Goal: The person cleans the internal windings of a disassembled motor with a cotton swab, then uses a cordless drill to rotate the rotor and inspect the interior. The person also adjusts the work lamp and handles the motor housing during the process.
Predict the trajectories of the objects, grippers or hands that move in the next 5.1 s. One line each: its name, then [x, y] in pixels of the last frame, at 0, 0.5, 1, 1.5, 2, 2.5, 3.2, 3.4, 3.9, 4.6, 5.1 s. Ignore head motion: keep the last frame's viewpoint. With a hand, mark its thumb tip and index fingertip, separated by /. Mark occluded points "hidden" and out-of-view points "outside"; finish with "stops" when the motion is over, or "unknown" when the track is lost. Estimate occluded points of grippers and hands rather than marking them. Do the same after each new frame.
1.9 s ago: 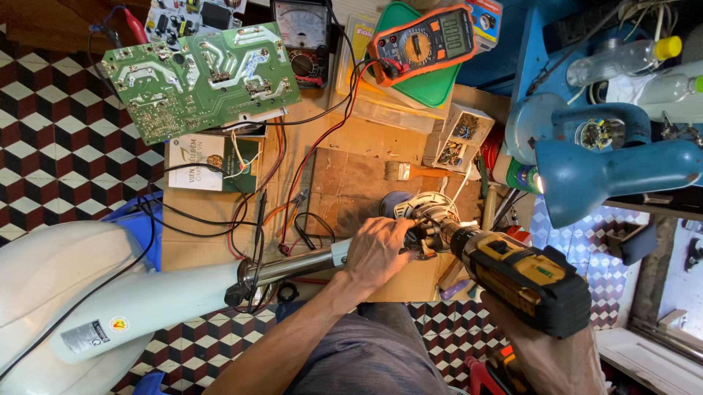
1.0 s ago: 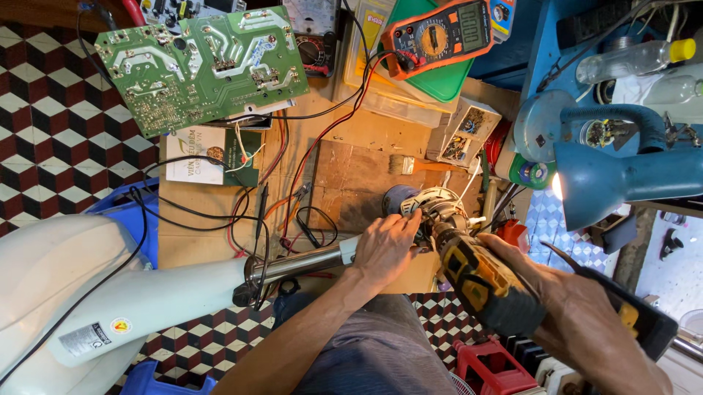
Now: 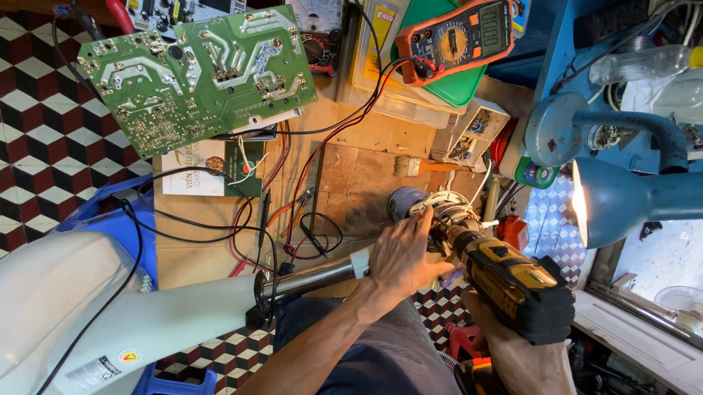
yellow and black cordless drill: [514, 283] [526, 277] [532, 278] [585, 386] [530, 305] [508, 235] [497, 239] stops
white pedestal fan with exposed motor: [269, 294] [269, 292] [266, 285] [271, 292] [317, 308] [290, 310] [250, 271] [240, 294] outside outside outside
left hand: [448, 271]/[428, 208] [453, 277]/[440, 211] [447, 261]/[438, 213] [476, 272]/[476, 198] [470, 264]/[472, 197] [361, 302]/[338, 280] [281, 243]/[294, 235] [269, 258]/[289, 249] [127, 297]/[148, 293] [7, 331]/[26, 321] outside/[117, 357]
right hand: [468, 301]/[481, 269] [483, 294]/[493, 277] [493, 296]/[509, 264] [535, 381]/[547, 356] [515, 304]/[513, 288] [500, 244]/[506, 237] [474, 216]/[461, 206] [495, 232]/[483, 219] outside unknown

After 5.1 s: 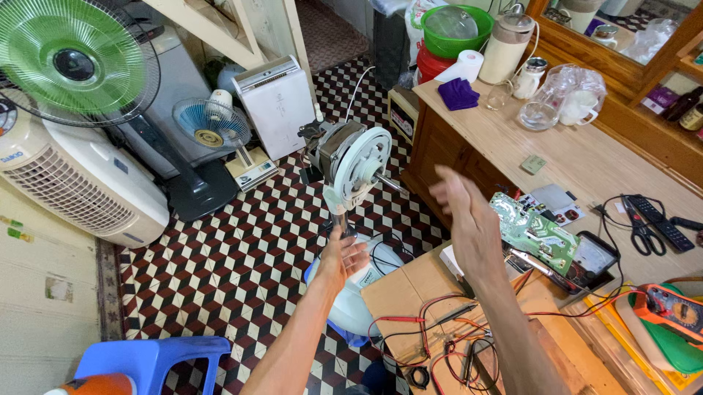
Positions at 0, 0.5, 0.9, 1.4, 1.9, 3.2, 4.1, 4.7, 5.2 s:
yellow and black cordless drill: outside outside outside outside outside [539, 343] [547, 348] [547, 350] [532, 347]
white pedestal fan with exposed motor: [341, 219] [341, 219] [341, 219] [341, 219] [341, 219] [375, 250] [382, 266] [389, 281] [393, 291]
left hand: [336, 227]/[355, 240] [380, 278]/[382, 280] [425, 283]/[436, 307] [472, 342]/[484, 369] [443, 340]/[447, 356] [392, 229]/[371, 219] [391, 232]/[379, 220] stops
right hand: [459, 187]/[442, 176] [460, 392]/[459, 392] outside outside outside [490, 340]/[496, 317] [494, 346]/[500, 318] [494, 347]/[503, 317] [483, 346]/[487, 321]

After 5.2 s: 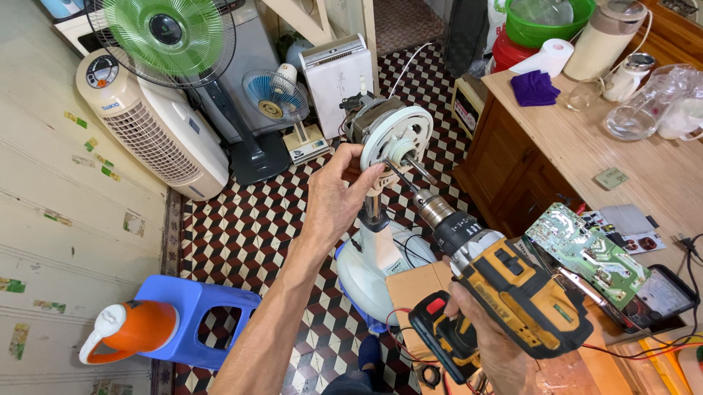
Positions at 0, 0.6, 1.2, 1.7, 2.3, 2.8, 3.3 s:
yellow and black cordless drill: [507, 292] [507, 287] [513, 284] [507, 279] [526, 266] [518, 258] [518, 247]
white pedestal fan with exposed motor: [373, 208] [373, 210] [375, 171] [375, 171] [375, 171] [375, 206] [395, 194]
left hand: [381, 169]/[375, 159] [381, 170]/[374, 161] [385, 185]/[395, 178] [378, 161]/[384, 163] [372, 184]/[383, 197] [383, 107]/[390, 97] [399, 91]/[408, 85]
right hand: [461, 289]/[469, 267] [454, 286]/[466, 269] [462, 281]/[469, 266] [456, 279]/[460, 265] [474, 263]/[487, 243] [475, 256]/[480, 234] [475, 244]/[483, 227]

